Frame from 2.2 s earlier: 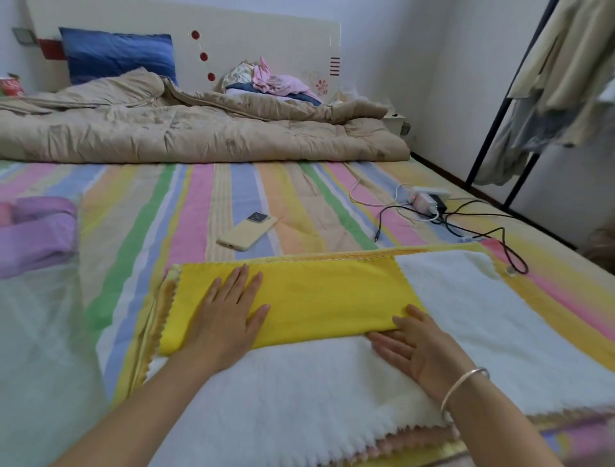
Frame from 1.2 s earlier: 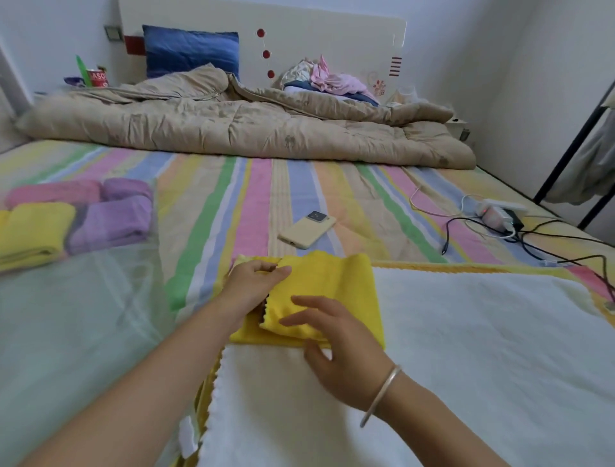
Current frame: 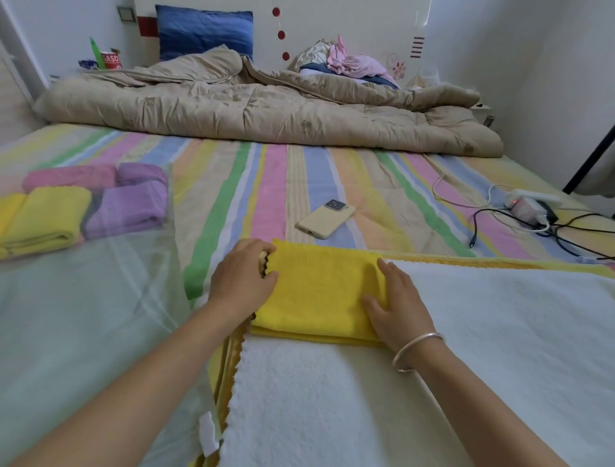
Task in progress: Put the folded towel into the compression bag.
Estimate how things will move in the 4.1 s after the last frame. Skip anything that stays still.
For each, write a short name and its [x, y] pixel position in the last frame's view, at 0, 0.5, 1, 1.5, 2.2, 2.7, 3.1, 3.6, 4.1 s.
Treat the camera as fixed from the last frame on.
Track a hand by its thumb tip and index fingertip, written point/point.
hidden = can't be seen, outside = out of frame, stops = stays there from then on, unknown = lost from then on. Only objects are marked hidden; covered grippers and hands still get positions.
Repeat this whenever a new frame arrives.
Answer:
bright yellow towel: [320, 293] [338, 292] [294, 274] [283, 271] [127, 331] outside [47, 408] outside [20, 309]
clear plastic compression bag: [86, 308] [86, 308] [86, 308] [86, 308] [86, 308] [86, 308] [79, 320] [81, 308] [47, 319]
left hand: [276, 268]/[277, 249] [333, 292]/[333, 252] [262, 242]/[279, 240] [273, 275]/[265, 278] [106, 315]/[135, 321] outside outside outside outside
right hand: [365, 293]/[381, 257] [338, 296]/[351, 291] [291, 309]/[283, 277] [252, 298]/[255, 276] [129, 320]/[167, 274] outside outside/[47, 388] outside [6, 334]/[0, 333]

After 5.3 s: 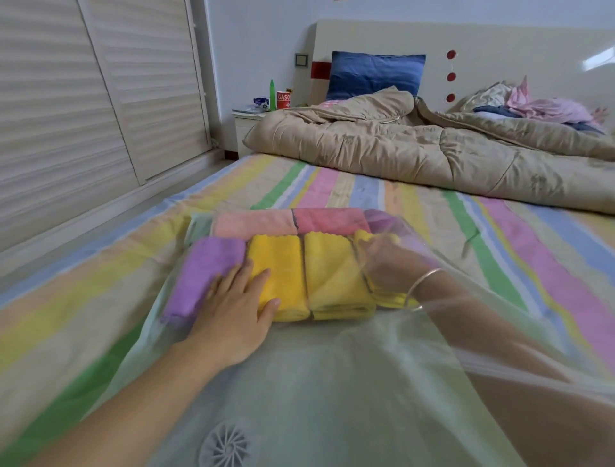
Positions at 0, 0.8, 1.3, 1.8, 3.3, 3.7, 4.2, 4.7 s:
clear plastic compression bag: [327, 371] outside stops
left hand: [280, 293]/[269, 260] outside unknown
right hand: [361, 254]/[361, 253] outside unknown

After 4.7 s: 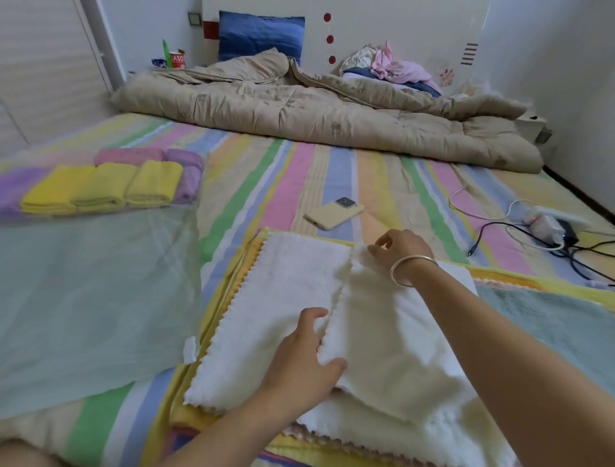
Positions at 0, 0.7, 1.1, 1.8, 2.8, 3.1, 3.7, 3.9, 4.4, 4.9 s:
white towel: [351, 337] [354, 337] [352, 332] [336, 330] [319, 316] [314, 314] [307, 315] [294, 313] [291, 322] [298, 317]
left hand: [348, 353]/[333, 309] [340, 359]/[348, 319] [280, 354]/[295, 311] [214, 358]/[227, 309] [410, 454]/[408, 386] [438, 362]/[427, 354] [423, 386]/[418, 348] [357, 361]/[375, 324] [215, 344]/[241, 332] [227, 336]/[219, 322]
right hand: [370, 245]/[376, 245] [377, 249]/[376, 250] [347, 224]/[346, 218] [283, 233]/[282, 227] [437, 354]/[428, 340] [425, 279]/[420, 282] [421, 252]/[406, 246] [387, 230]/[372, 226] [289, 231]/[290, 237] [285, 224]/[280, 210]

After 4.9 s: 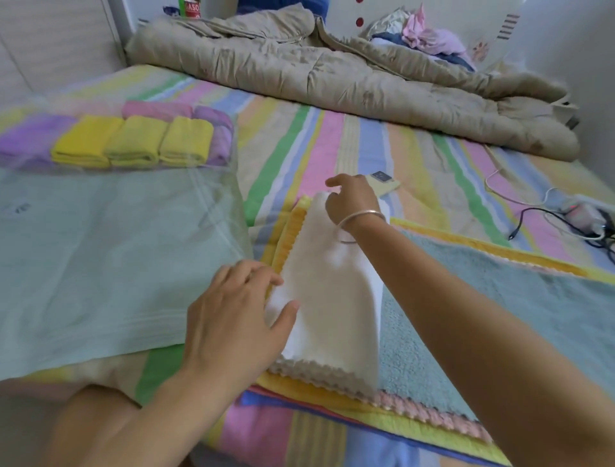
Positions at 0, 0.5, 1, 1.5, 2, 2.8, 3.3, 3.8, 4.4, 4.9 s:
white towel: [329, 289] [329, 282] [339, 286] [339, 282] [337, 284] [337, 287] [357, 299] [353, 309] [358, 305] [361, 272]
left hand: [295, 301]/[284, 286] [375, 364]/[353, 282] [314, 391]/[327, 316] [317, 329]/[327, 313] [316, 360]/[327, 312] [324, 392]/[329, 315] [296, 334]/[331, 295] [320, 300]/[296, 320] [336, 365]/[353, 320] [356, 259]/[351, 255]
right hand: [336, 193]/[329, 178] [331, 236]/[345, 212] [374, 354]/[349, 308] [328, 364]/[338, 308] [359, 349]/[348, 319] [361, 357]/[348, 315] [413, 344]/[398, 334] [393, 318]/[405, 357] [390, 316]/[409, 342] [392, 284]/[398, 254]

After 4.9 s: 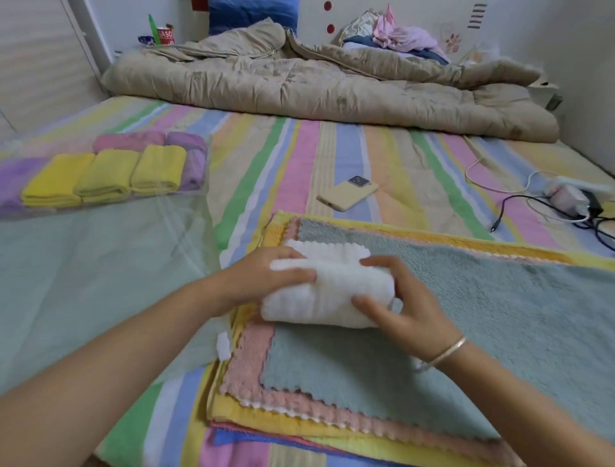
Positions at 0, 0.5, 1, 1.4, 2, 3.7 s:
white towel: [327, 287] [324, 275] [288, 279] [8, 388] outside outside
left hand: [320, 274]/[318, 269] [309, 244]/[273, 252] [269, 254]/[261, 259] outside/[64, 307] outside outside
right hand: [355, 297]/[362, 264] [347, 245]/[374, 261] [297, 252]/[313, 257] [21, 322]/[60, 294] [76, 399]/[83, 343] outside

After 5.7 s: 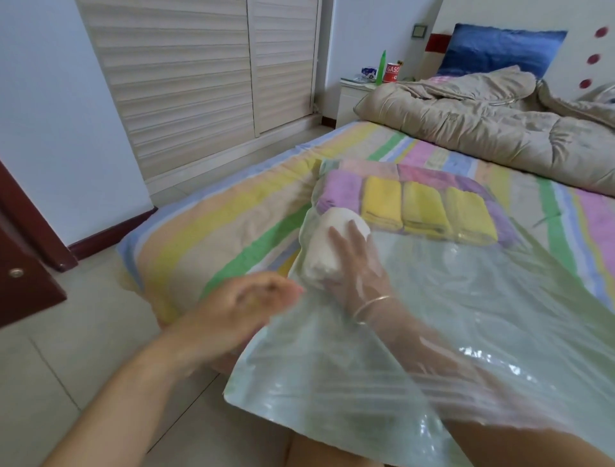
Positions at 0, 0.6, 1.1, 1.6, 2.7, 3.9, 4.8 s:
white towel: [332, 246] [329, 224] [327, 227] [325, 229] hidden hidden hidden
clear plastic compression bag: [408, 308] [406, 297] [406, 297] [405, 299] outside stops
left hand: [304, 306]/[313, 296] [298, 293]/[305, 287] [308, 244]/[296, 272] [302, 256]/[293, 233] outside outside outside
right hand: [321, 273]/[333, 221] [327, 247]/[337, 208] [324, 214]/[332, 202] [312, 249]/[328, 227] unknown

